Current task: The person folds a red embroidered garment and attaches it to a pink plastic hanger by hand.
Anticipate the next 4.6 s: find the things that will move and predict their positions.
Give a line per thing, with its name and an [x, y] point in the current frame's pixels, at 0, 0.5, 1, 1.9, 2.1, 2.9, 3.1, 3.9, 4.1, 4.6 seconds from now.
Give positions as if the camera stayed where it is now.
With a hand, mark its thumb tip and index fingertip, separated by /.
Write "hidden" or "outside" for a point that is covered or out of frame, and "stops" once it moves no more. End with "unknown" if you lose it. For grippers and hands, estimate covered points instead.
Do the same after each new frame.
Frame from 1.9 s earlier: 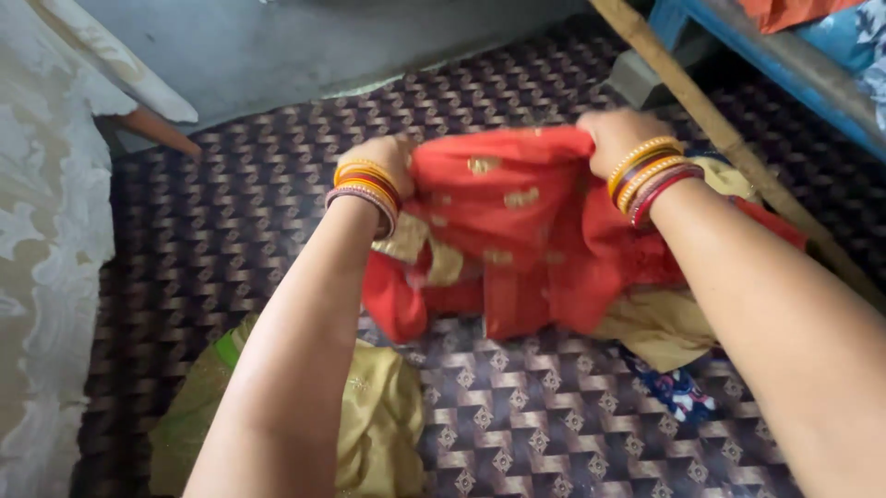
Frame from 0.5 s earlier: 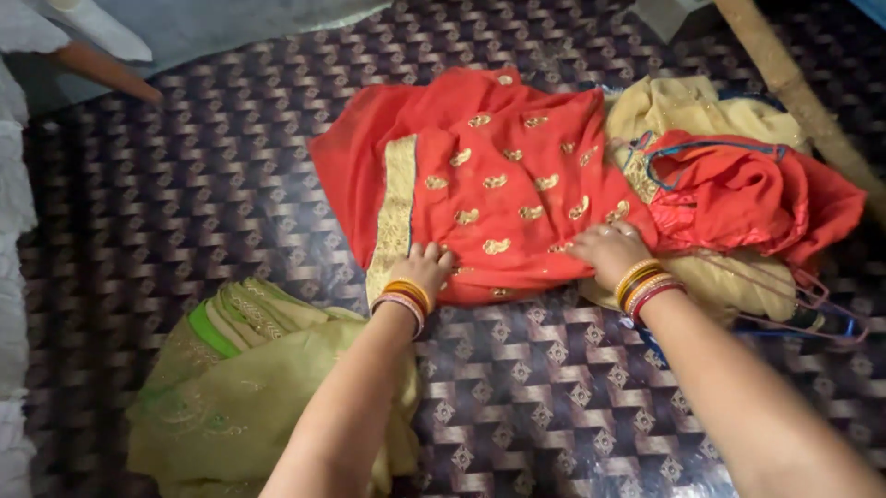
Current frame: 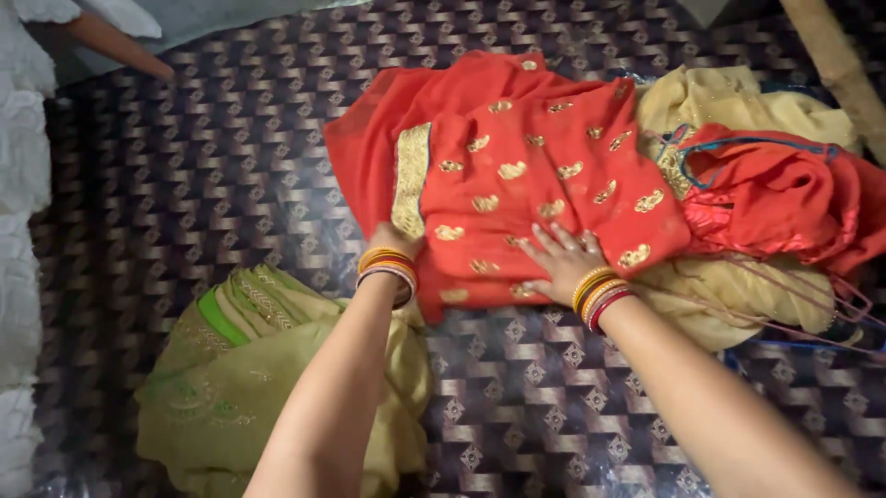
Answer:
red gold-embroidered garment: [501, 187] [508, 187] [523, 169] [500, 172] [501, 172] [503, 159] [502, 171] [507, 175] [497, 172] [512, 176]
left hand: [420, 236]/[397, 233] [426, 241]/[402, 256] [438, 232]/[428, 197] [421, 188]/[409, 194] [419, 179]/[411, 187] [456, 243]/[421, 188] [449, 246]/[413, 191] [475, 293]/[462, 211] [473, 280]/[449, 208] [468, 274]/[456, 209]
right hand: [528, 284]/[522, 235] [507, 291]/[511, 224] [507, 261]/[481, 227] [521, 238]/[526, 176] [519, 245]/[524, 183] [517, 233]/[499, 184] [511, 267]/[496, 231] [619, 248]/[600, 221] [605, 232]/[577, 217] [633, 279]/[602, 239]

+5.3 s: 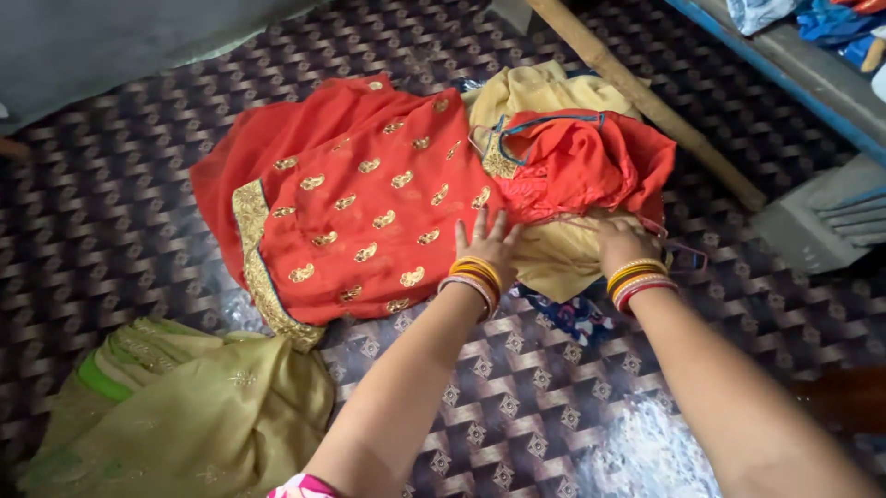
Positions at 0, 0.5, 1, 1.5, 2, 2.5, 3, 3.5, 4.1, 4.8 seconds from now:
pink plastic hanger: [588, 225] [579, 209] [571, 203] [573, 120] [508, 55] [560, 103] [595, 83] [412, 28] [371, 23] [451, 41]
red blouse with blue trim: [581, 166] [581, 166] [581, 166] [579, 143] [578, 165] [567, 162] [565, 164] [601, 182] [612, 183] [609, 189]
left hand: [509, 272]/[518, 222] [523, 254]/[520, 216] [520, 220]/[514, 213] [474, 152]/[475, 158] [452, 140]/[461, 145] [462, 144]/[472, 151] [508, 182]/[520, 167] [427, 94]/[427, 87] [381, 111]/[384, 90] [419, 139]/[430, 118]
right hand: [605, 233]/[596, 217] [596, 211]/[605, 214] [588, 214]/[591, 209] [644, 125]/[729, 58] [551, 162]/[577, 111] [567, 147]/[560, 127] [617, 88]/[603, 71] [499, 213]/[478, 174] [465, 169]/[456, 161] [478, 111]/[469, 91]

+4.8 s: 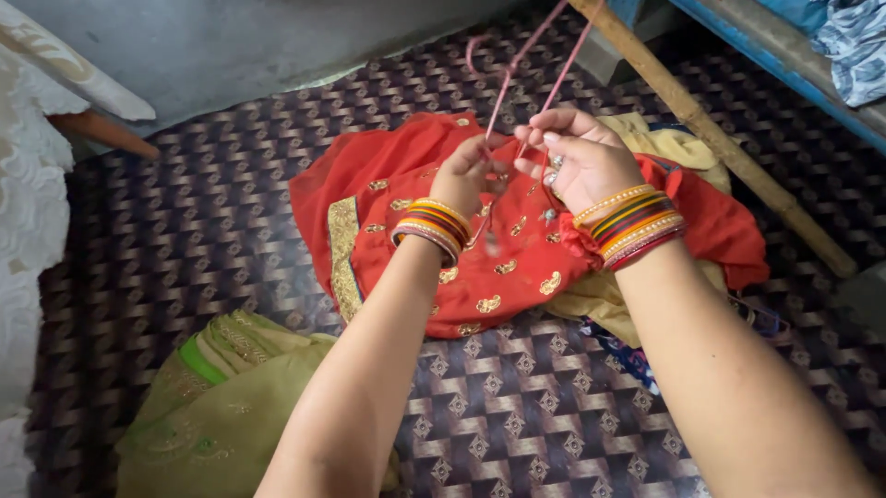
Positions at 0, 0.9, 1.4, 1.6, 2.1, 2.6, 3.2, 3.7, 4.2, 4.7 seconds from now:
pink plastic hanger: [537, 76] [536, 108] [542, 109] [520, 124] [512, 230] [507, 294] [504, 316] [502, 292] [491, 288] [485, 293]
red blouse with blue trim: [678, 214] [629, 214] [629, 199] [629, 199] [644, 201] [624, 203] stops
left hand: [485, 161]/[498, 142] [505, 185]/[516, 180] [512, 187]/[525, 174] [481, 200]/[495, 186] [463, 228]/[472, 229] [445, 284]/[459, 289] [438, 287]/[452, 267] [465, 297]/[466, 291] [449, 294]/[453, 286] [441, 297]/[443, 289]
right hand: [551, 138]/[545, 120] [601, 142]/[592, 135] [734, 106]/[725, 102] [647, 209]/[655, 205] [578, 221]/[575, 212] [519, 267]/[517, 262] [508, 303]/[501, 295] [503, 275]/[497, 268] [494, 303]/[480, 272] [479, 294]/[481, 294]

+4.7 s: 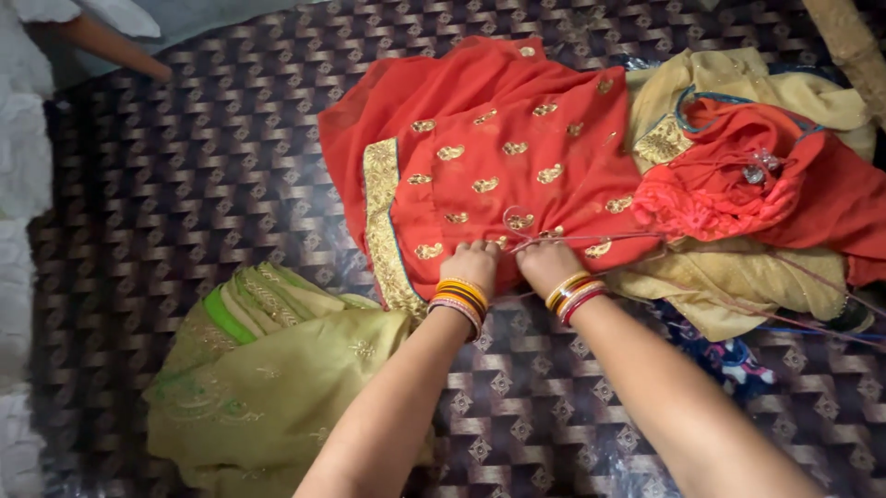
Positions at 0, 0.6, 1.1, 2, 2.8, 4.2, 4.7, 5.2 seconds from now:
red gold-embroidered garment: [485, 169] [485, 156] [490, 180] [482, 186] [421, 147] [464, 192] [468, 191] [468, 182]
pink plastic hanger: [537, 259] [530, 226] [535, 275] [655, 363] [541, 369] stops
left hand: [487, 260]/[490, 250] [462, 221]/[466, 208] [452, 252]/[461, 237] [517, 281]/[522, 242] [406, 251]/[390, 216] [493, 241]/[482, 240] [471, 203]/[430, 169] [427, 132]/[395, 116]
right hand: [529, 258]/[531, 257] [524, 234]/[521, 209] [515, 290]/[508, 268] [642, 293]/[629, 292] [505, 275]/[510, 267] [544, 212]/[544, 194] [477, 278]/[457, 268] [502, 238]/[496, 206]

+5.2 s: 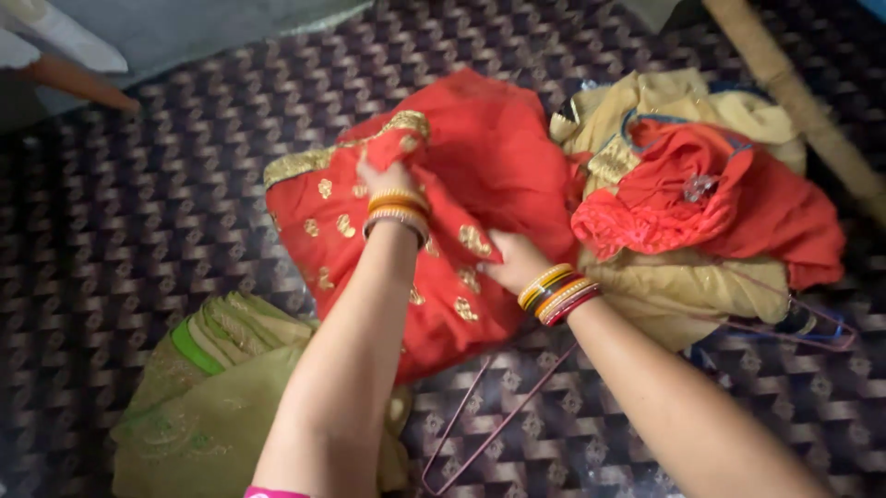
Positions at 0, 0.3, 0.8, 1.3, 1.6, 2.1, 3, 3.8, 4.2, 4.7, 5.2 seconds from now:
red gold-embroidered garment: [436, 214] [458, 192] [451, 204] [453, 214] [450, 218] [442, 173] [449, 208] stops
pink plastic hanger: [491, 401] [491, 401] [491, 401] [491, 401] [491, 401] [491, 401] [491, 401] [507, 400] [540, 365] [528, 349] [498, 331]
left hand: [399, 164]/[368, 150] [486, 92]/[423, 58] [494, 288]/[476, 225] [435, 304]/[443, 253] [418, 358]/[452, 280] [412, 248]/[423, 199] [464, 278]/[456, 243] [498, 302]/[512, 281] [526, 305]/[518, 290] [519, 283]/[518, 265] [480, 283]/[481, 285]
right hand: [476, 266]/[470, 234] [547, 190]/[586, 149] [524, 260]/[541, 203] [559, 242]/[564, 233] [523, 297]/[499, 243] [545, 208]/[529, 197] [571, 328]/[567, 316] [546, 331]/[549, 326] [585, 282]/[567, 275] [593, 277]/[579, 274] [534, 299]/[541, 288]

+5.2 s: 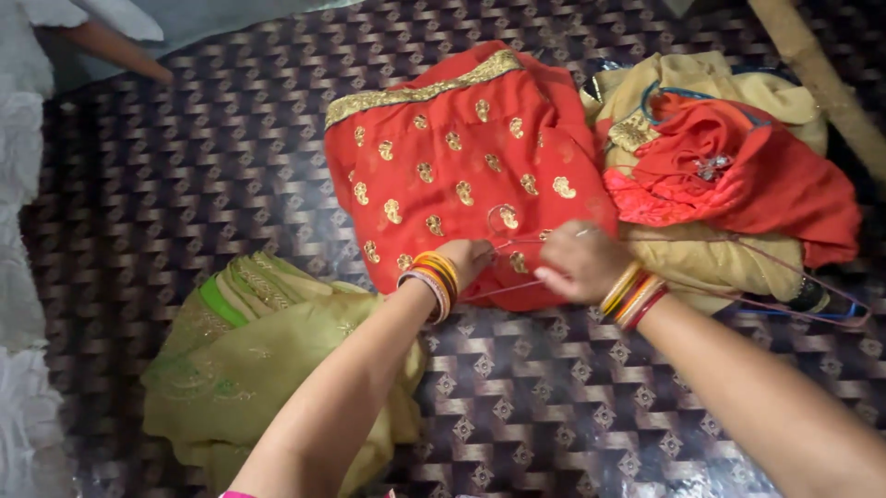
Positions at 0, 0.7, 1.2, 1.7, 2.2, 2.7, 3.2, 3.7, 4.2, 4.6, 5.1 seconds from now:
red gold-embroidered garment: [471, 177] [468, 180] [473, 170] [473, 160] [473, 167] [465, 184] [461, 184] [451, 181] [450, 179] [447, 170] [449, 170]
pink plastic hanger: [512, 263] [481, 268] [473, 222] [495, 203] [495, 184] [470, 239] [467, 238] [464, 234] [467, 229] [457, 213] [458, 213]
left hand: [489, 256]/[490, 259] [460, 276]/[456, 271] [443, 239]/[440, 236] [451, 225]/[448, 222] [419, 207]/[422, 202] [472, 249]/[473, 243] [516, 265]/[496, 223] [510, 259]/[514, 236] [538, 261]/[516, 215] [502, 211]/[497, 194] [514, 224]/[507, 193]
right hand: [542, 272]/[549, 262] [479, 284]/[470, 260] [506, 247]/[483, 225] [526, 197]/[510, 183] [488, 224]/[474, 207] [489, 307]/[467, 291] [565, 246]/[574, 252] [553, 241]/[553, 219] [591, 199]/[569, 193] [571, 211]/[568, 200] [539, 220]/[551, 198]

